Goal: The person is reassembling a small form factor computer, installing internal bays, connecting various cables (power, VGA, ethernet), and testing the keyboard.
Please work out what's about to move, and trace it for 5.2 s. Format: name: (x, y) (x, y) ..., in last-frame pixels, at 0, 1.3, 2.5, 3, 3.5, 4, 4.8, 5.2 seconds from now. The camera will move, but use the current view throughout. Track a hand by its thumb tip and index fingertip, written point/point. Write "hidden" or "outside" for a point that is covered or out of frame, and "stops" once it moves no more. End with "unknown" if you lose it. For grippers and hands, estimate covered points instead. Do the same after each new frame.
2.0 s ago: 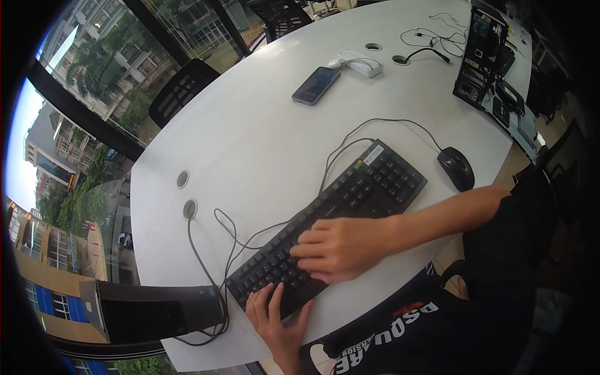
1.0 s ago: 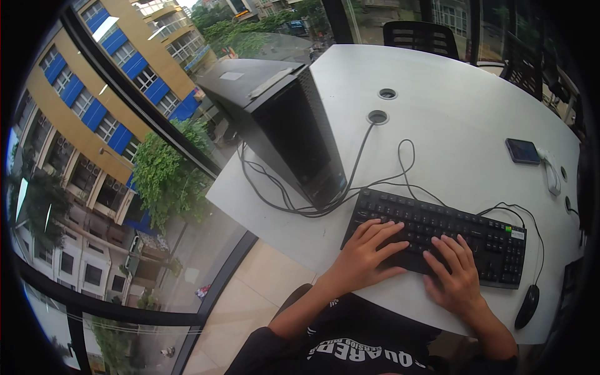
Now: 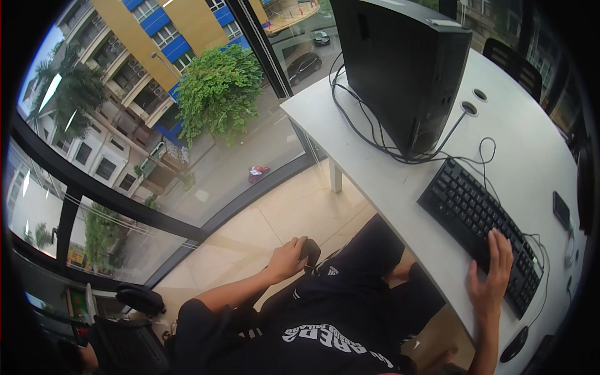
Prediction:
black office chair with armrests: (307, 253) (237, 309) (283, 253) (302, 249) (300, 251) (289, 260) stops
left hand: (305, 260)/(304, 238) (268, 276)/(264, 257) (271, 267)/(268, 253) (286, 260)/(283, 246) (285, 260)/(287, 245) (337, 237)/(351, 223) (446, 231)/(468, 207) (445, 235)/(469, 211)
right hand: (480, 266)/(492, 235) (450, 310)/(456, 297) outside outside outside (439, 368)/(452, 363) (460, 241)/(476, 226) (463, 246)/(481, 228)

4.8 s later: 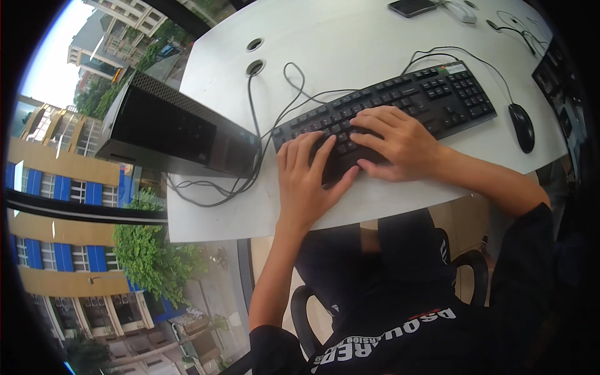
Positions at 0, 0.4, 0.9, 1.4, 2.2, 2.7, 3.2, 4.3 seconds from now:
left hand: (347, 170)/(333, 138) (350, 174)/(337, 140) (347, 175)/(338, 142) (347, 175)/(329, 133) (346, 176)/(334, 148) (345, 176)/(323, 144) (346, 176)/(326, 147) (347, 176)/(330, 145)
right hand: (366, 161)/(359, 136) (373, 159)/(364, 133) (369, 163)/(363, 137) (372, 166)/(360, 135) (370, 168)/(358, 138) (377, 155)/(377, 137) (375, 162)/(372, 140) (373, 167)/(371, 146)

